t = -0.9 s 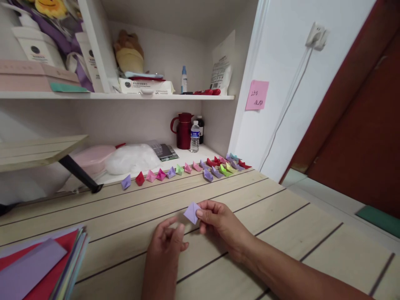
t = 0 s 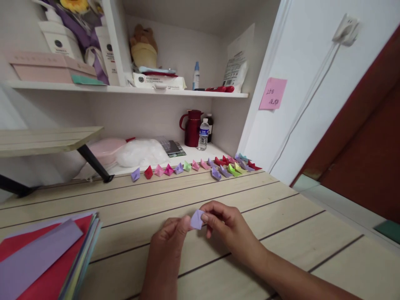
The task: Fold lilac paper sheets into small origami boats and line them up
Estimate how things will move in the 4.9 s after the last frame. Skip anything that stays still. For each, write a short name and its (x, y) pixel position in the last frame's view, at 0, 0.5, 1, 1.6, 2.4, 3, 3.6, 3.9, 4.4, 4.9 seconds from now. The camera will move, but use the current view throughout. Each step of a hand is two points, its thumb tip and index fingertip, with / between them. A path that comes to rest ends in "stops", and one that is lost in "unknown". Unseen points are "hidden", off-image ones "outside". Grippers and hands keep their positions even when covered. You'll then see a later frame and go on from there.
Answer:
lilac origami paper boat: (197, 219) (196, 219) (195, 219) (187, 217) (199, 226) (200, 222) (195, 224) (198, 225) (196, 226) (197, 230)
left hand: (190, 215)/(191, 228) (185, 212)/(187, 230) (189, 214)/(188, 230) (185, 213)/(182, 231) (195, 218)/(195, 238) (195, 225)/(185, 215) (192, 228)/(193, 235) (196, 230)/(197, 238) (194, 226)/(193, 224) (194, 228)/(195, 233)
right hand: (200, 214)/(197, 220) (199, 215)/(196, 221) (203, 218)/(196, 221) (200, 219)/(193, 205) (195, 231)/(198, 230) (197, 230)/(200, 232) (198, 226)/(195, 220) (201, 226)/(199, 227) (197, 220)/(200, 226) (198, 225)/(197, 232)

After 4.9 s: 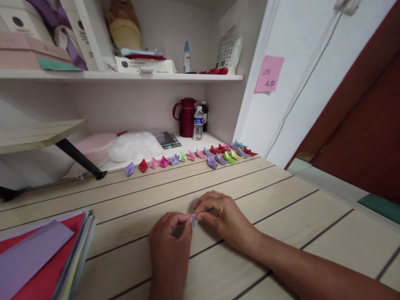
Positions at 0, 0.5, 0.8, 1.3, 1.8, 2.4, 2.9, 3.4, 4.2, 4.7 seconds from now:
left hand: (191, 218)/(192, 222) (191, 216)/(190, 217) (189, 214)/(188, 214) (186, 216)/(187, 215) (188, 215)/(188, 215) (187, 214)/(187, 216) (185, 215)/(182, 218) (186, 216)/(184, 215) (189, 218)/(192, 218) (189, 215)/(192, 217)
right hand: (194, 215)/(194, 222) (193, 216)/(198, 219) (192, 213)/(195, 218) (196, 210)/(193, 208) (194, 215)/(192, 220) (192, 215)/(199, 217) (193, 212)/(197, 214) (195, 214)/(194, 218) stops

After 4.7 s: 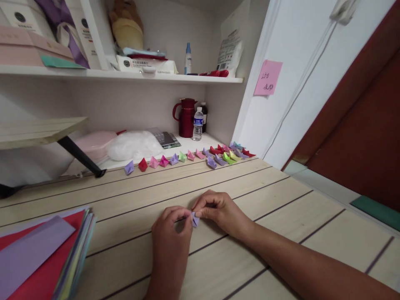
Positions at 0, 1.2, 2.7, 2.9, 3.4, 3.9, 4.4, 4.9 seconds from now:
left hand: (189, 214)/(192, 216) (187, 221)/(191, 220) (184, 224)/(188, 222) (185, 225)/(190, 223) (187, 220)/(191, 222) stops
right hand: (192, 214)/(195, 216) (192, 225)/(189, 212) (198, 222)/(192, 220) (199, 221)/(195, 221) stops

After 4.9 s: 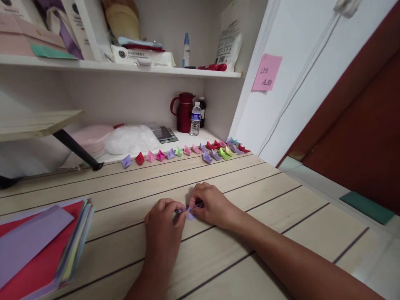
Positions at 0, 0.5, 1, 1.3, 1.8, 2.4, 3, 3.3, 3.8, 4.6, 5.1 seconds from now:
left hand: (181, 212)/(184, 211) (178, 217)/(183, 213) (178, 216)/(183, 213) (179, 215)/(186, 212) (181, 216)/(183, 213) (180, 213)/(188, 214) (181, 215)/(185, 214) (182, 214)/(187, 215) (183, 214)/(180, 204) (188, 223)/(188, 222) (187, 220)/(191, 224)
right hand: (194, 210)/(191, 209) (195, 209)/(190, 209) (194, 210)/(183, 207) (190, 211)/(182, 208) (188, 213)/(185, 213) (191, 214)/(189, 210) (192, 213)/(191, 212) (192, 213)/(189, 212) (190, 213)/(189, 211) (192, 223)/(192, 218) (198, 219)/(193, 210)

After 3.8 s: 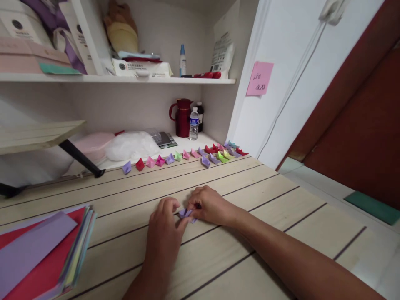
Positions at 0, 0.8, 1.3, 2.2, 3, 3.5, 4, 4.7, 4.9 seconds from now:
lilac origami paper boat: (187, 215) (190, 223) (192, 220) (192, 220) (193, 229) (198, 228) (198, 231) (194, 234) (193, 233)
left hand: (183, 217)/(180, 208) (187, 226)/(188, 226) (186, 223)/(190, 227) (187, 222)/(191, 222) (187, 232)/(191, 238) (187, 232)/(190, 239) (185, 235)/(190, 240) (186, 234)/(191, 241) (189, 239)/(191, 240)
right hand: (190, 216)/(189, 215) (191, 226)/(192, 221) (198, 222)/(193, 214) (194, 220)/(192, 219) (195, 234)/(198, 231) (195, 220)/(195, 221) (208, 238)/(208, 228) (200, 238)/(197, 239) (200, 236)/(198, 235)

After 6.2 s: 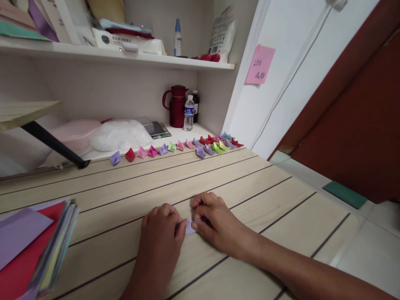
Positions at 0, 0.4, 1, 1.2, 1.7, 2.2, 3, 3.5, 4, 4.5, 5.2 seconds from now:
lilac origami paper boat: (189, 227) (191, 226) (182, 225) (187, 226) (189, 224) (188, 224) outside outside outside outside outside
left hand: (182, 220)/(182, 230) (181, 216)/(180, 227) (144, 210)/(147, 197) (170, 250)/(188, 224) (180, 266)/(188, 231) (178, 268)/(189, 231) outside outside outside/(143, 295) unknown
right hand: (195, 224)/(197, 228) (192, 224)/(196, 222) (188, 222)/(195, 216) (189, 222)/(197, 217) (202, 217)/(199, 209) (200, 279)/(191, 228) outside outside outside outside/(219, 299) outside

